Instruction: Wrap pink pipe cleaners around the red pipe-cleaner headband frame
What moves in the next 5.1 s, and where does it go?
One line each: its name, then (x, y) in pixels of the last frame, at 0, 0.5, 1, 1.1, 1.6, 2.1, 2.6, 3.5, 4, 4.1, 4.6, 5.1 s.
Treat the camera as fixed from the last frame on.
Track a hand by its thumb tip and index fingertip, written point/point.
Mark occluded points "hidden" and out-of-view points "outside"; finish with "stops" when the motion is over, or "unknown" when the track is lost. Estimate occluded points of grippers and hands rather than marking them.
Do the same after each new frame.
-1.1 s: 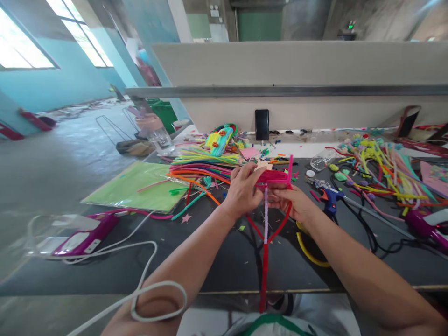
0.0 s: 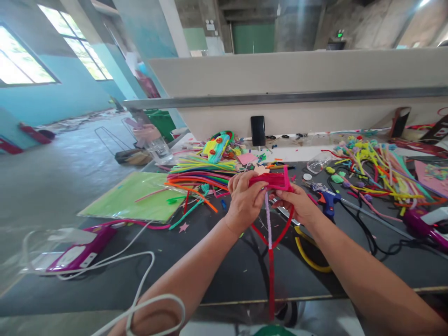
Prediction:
red pipe-cleaner frame with pink wrapping: (268, 214) (270, 215) (269, 216) (268, 216) (270, 219) (278, 228) (281, 234) stops
left hand: (263, 191)/(266, 185) (263, 194)/(265, 189) (264, 194)/(264, 192) (263, 194)/(264, 192) (262, 192)/(264, 194) (272, 203)/(276, 202) (276, 209)/(281, 208) (277, 203)/(280, 199) (277, 201)/(278, 201) (276, 204)/(276, 202) (275, 208)/(278, 208) (275, 210)/(275, 206)
right hand: (277, 192)/(273, 185) (277, 192)/(273, 186) (274, 194)/(270, 186) (274, 194)/(269, 186) (278, 195)/(270, 186) (290, 179)/(278, 191) (283, 211)/(279, 199) (284, 211)/(280, 202) (282, 210)/(274, 192) (282, 210)/(275, 190) (281, 210)/(277, 195) (279, 205)/(280, 201)

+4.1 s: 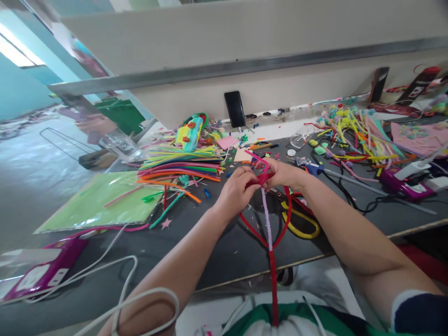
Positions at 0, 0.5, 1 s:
right hand: (265, 189)/(257, 170) (265, 189)/(259, 174) (261, 184)/(263, 180)

